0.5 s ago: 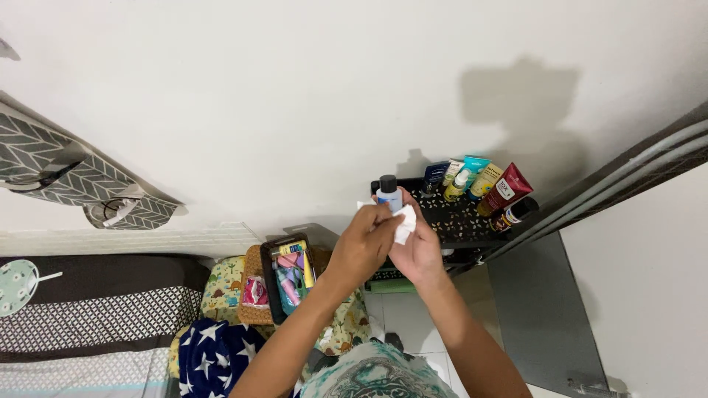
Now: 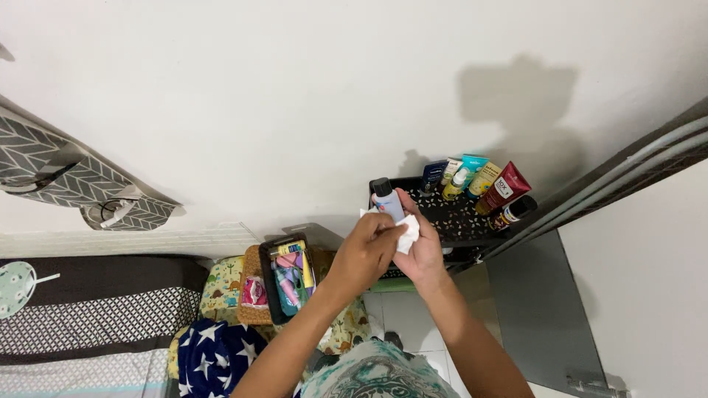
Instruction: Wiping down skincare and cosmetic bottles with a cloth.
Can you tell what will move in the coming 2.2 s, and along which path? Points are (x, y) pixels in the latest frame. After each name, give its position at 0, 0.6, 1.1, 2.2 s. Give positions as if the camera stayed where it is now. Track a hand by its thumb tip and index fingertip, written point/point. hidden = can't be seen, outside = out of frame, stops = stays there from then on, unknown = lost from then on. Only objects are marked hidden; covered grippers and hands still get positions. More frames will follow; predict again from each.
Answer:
white wiping cloth: (406, 232) (405, 224) (395, 199) (406, 234)
left hand: (397, 240)/(404, 227) (395, 232)/(402, 219) (384, 209)/(390, 195) (398, 241)/(403, 230)

